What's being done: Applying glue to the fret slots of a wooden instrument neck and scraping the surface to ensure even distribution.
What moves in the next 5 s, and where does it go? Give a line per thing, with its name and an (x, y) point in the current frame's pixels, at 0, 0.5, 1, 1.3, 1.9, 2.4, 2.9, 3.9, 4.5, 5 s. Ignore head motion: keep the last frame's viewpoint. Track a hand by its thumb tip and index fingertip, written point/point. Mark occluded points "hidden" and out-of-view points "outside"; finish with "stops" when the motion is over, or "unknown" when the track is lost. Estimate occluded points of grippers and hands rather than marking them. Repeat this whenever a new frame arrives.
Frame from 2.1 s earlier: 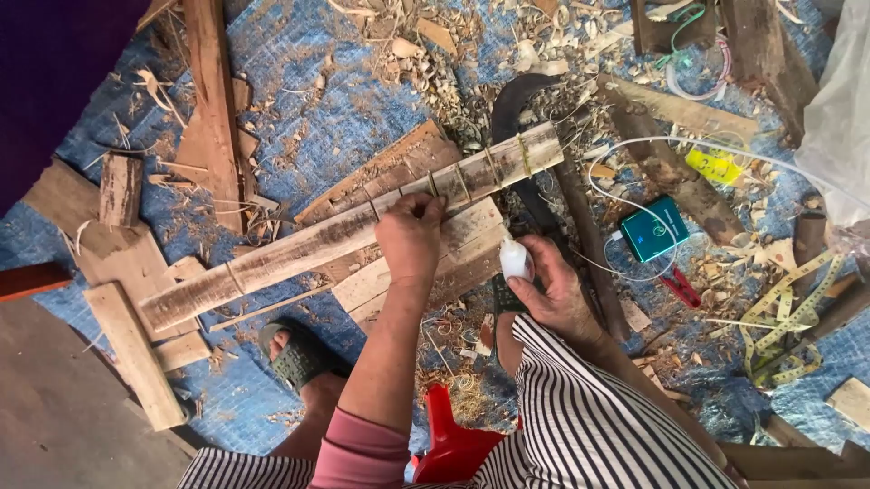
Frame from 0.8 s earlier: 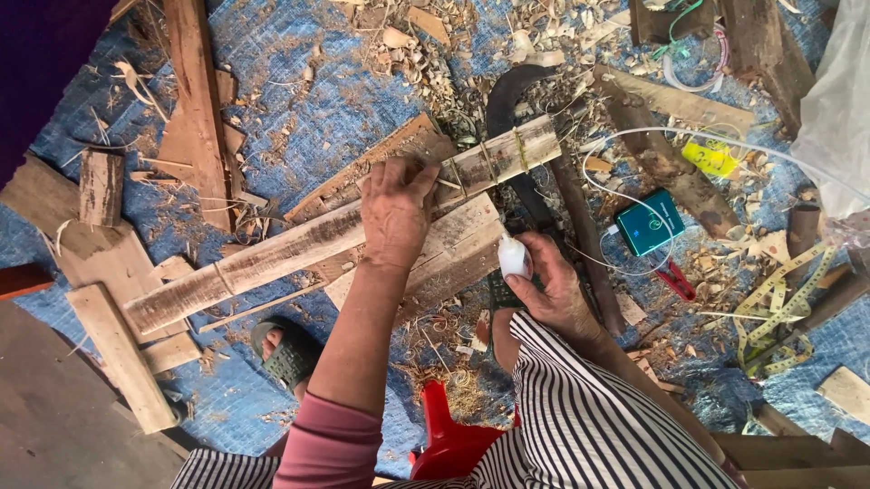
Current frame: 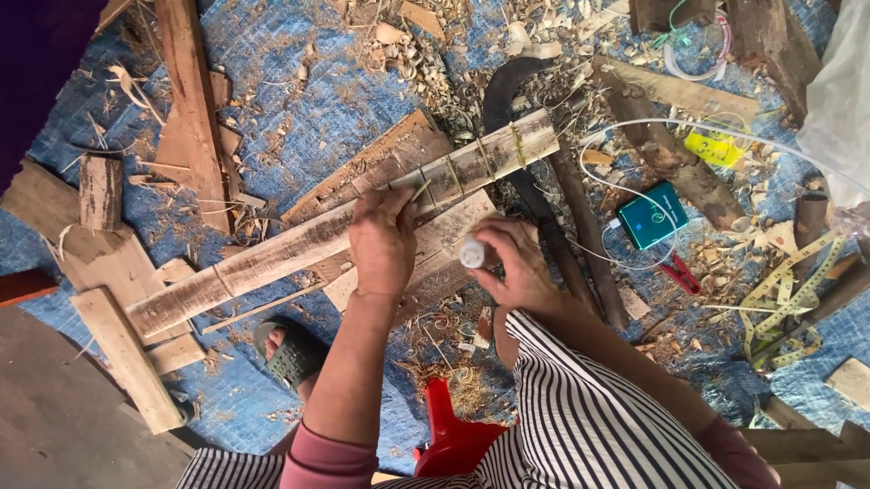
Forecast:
short bamboo fret strip: (419, 192) (427, 208) (435, 199) (423, 188) (424, 181) (427, 187) stops
left hand: (416, 206)/(416, 195) (414, 217)/(417, 210) (425, 196)/(429, 198) (408, 192)/(413, 184) (426, 194)/(420, 186) (425, 194)/(419, 184) (423, 194)/(420, 184) (424, 198)/(414, 184) (422, 196)/(422, 188) (422, 189)/(410, 176)
right hand: (466, 264)/(473, 233) (519, 239)/(511, 222) (448, 205)/(455, 198) (452, 206)/(459, 207) (447, 214)/(456, 219) (456, 175)/(444, 163) (441, 208)/(422, 166) (436, 210)/(421, 170) (436, 210)/(427, 171) (439, 214)/(430, 173)

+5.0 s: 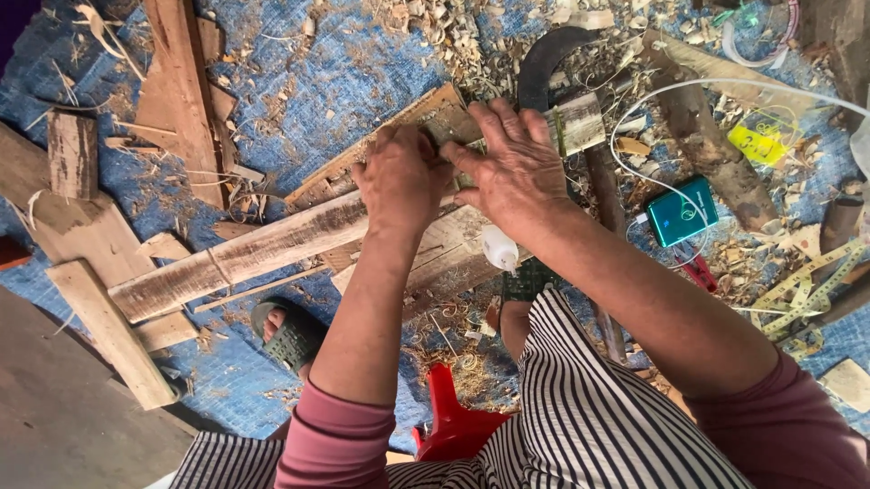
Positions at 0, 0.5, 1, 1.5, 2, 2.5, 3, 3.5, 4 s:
small white glue bottle: (499, 249) (499, 249) (499, 249) (499, 249) (499, 249) (499, 249) (499, 249) (502, 250) (528, 220)
left hand: (444, 173)/(432, 157) (438, 165)/(422, 135) (441, 164)/(423, 140) (428, 161)/(421, 140) (432, 156)/(426, 137) (428, 156)/(428, 135) (444, 162)/(431, 153) (292, 299)/(287, 280) (368, 355)/(374, 319)
right hand: (463, 201)/(455, 155) (524, 191)/(498, 147) (493, 173)/(478, 142) (470, 179)/(467, 139) (466, 157)/(460, 120) (474, 139)/(457, 113) (537, 270)/(541, 208) (497, 259)/(500, 218) (543, 246)/(537, 192)

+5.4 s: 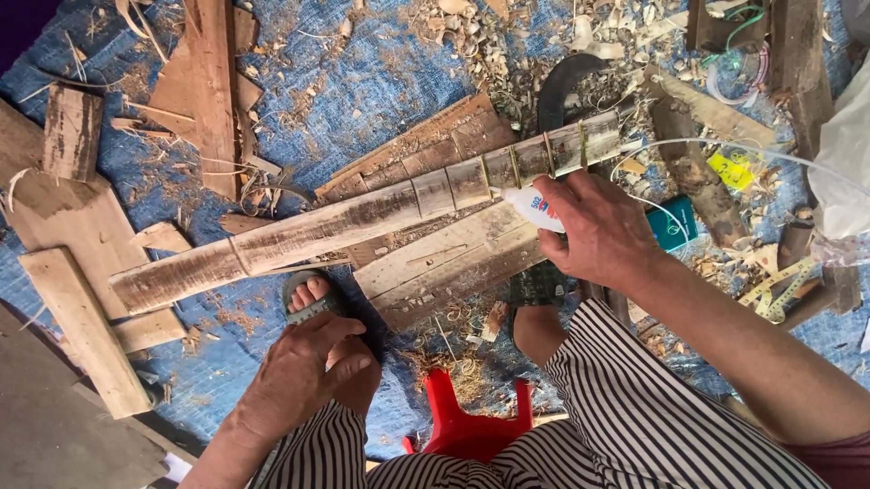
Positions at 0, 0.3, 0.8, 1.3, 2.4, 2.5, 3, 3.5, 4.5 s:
small white glue bottle: (536, 206) (537, 211) (546, 200) (548, 192) (548, 198) (546, 198) (535, 196) (527, 190) (530, 203)
left hand: (365, 358)/(365, 329) (363, 359)/(363, 330) (366, 352)/(368, 324) (479, 218)/(472, 172) (480, 207)/(469, 159) stops
right hand: (545, 235)/(540, 179) (548, 238)/(544, 185) (559, 226)/(554, 176) (555, 224)/(551, 170) (550, 230)/(549, 174) (548, 231)/(547, 175) (540, 228)/(537, 174) (534, 217)/(532, 170) (539, 229)/(534, 180)

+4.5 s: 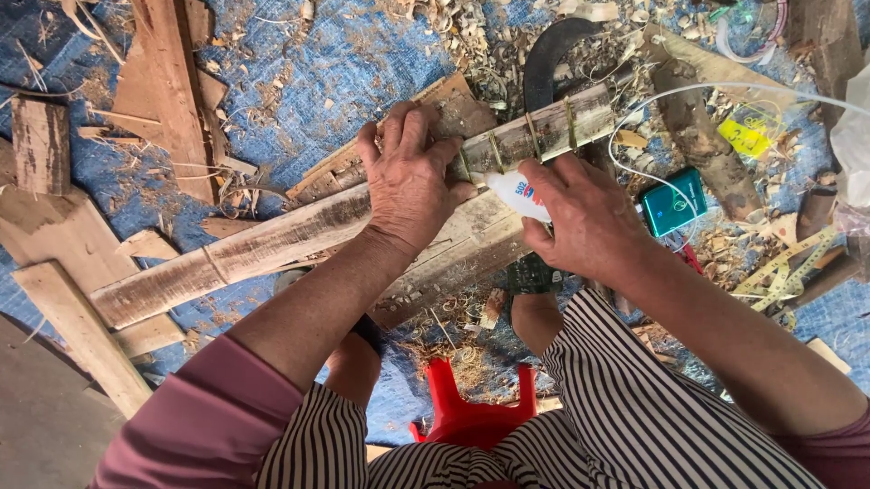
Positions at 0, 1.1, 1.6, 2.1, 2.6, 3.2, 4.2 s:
small white glue bottle: (518, 194) (528, 196) (529, 193) (530, 192) (530, 191) (538, 188) (564, 186)
right hand: (531, 220)/(524, 166) (540, 226)/(532, 169) (538, 221)/(532, 163) (541, 221)/(538, 170) (541, 221)/(538, 166) (548, 217)/(546, 160) (562, 217)/(572, 162)

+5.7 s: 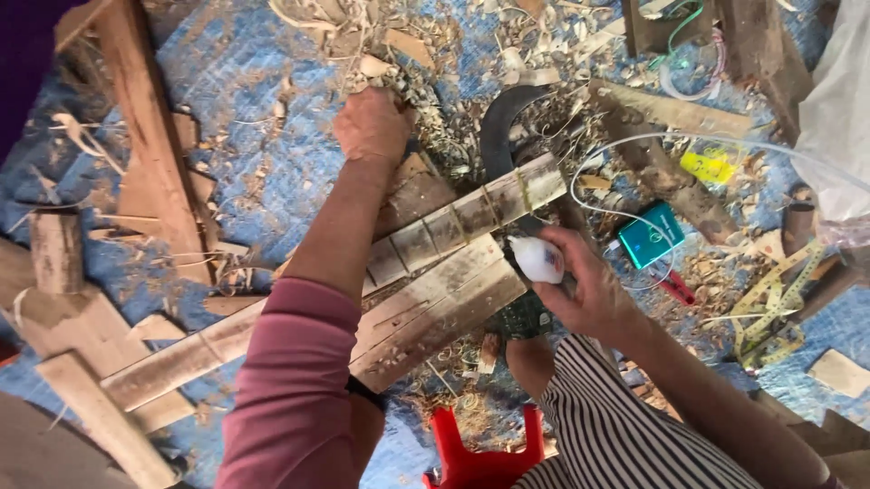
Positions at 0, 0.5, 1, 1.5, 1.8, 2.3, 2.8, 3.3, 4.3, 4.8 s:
small white glue bottle: (537, 258) (477, 311) (470, 316) (455, 313) stops
thin bamboo stick: hidden (391, 179) (424, 284) (422, 293) (445, 281) (455, 246) (436, 244) (437, 248) (438, 248) (433, 255)
left hand: (414, 110)/(387, 109) (373, 158)/(380, 159) (407, 271)/(409, 258) (412, 275)/(405, 270) (432, 255)/(425, 257) (422, 254)/(412, 224) (431, 260)/(415, 215) (428, 261)/(415, 219) (424, 263)/(413, 213) (431, 261)/(419, 223)
right hand: (537, 284)/(542, 236) (477, 332)/(469, 293) (463, 331)/(460, 295) (498, 306)/(491, 290) (451, 299)/(463, 284) (463, 261)/(472, 255) (446, 265)/(460, 265) (442, 265)/(451, 260) (447, 264)/(455, 261) (444, 261)/(448, 259)

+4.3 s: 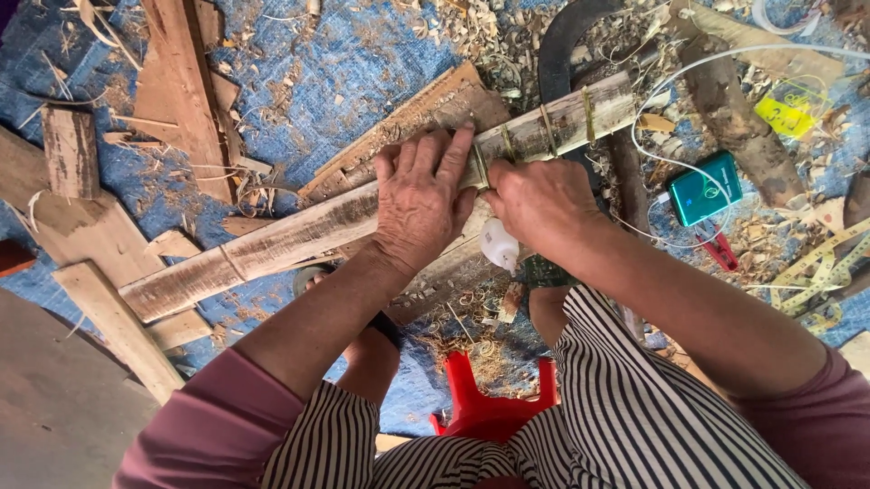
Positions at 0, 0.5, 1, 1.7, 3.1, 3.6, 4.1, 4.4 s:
left hand: (467, 191)/(466, 130) (477, 188)/(469, 143) (474, 186)/(466, 145) (476, 187)/(467, 140) (467, 169)/(458, 127) (466, 158)/(451, 101) (460, 172)/(465, 143) (457, 197)/(478, 156)
right hand: (494, 192)/(503, 191) (492, 189)/(496, 188) (502, 200)/(507, 201) (482, 181)/(495, 174) (487, 187)/(480, 136) (534, 176)/(471, 130) (485, 189)/(472, 125) (490, 188)/(469, 124)

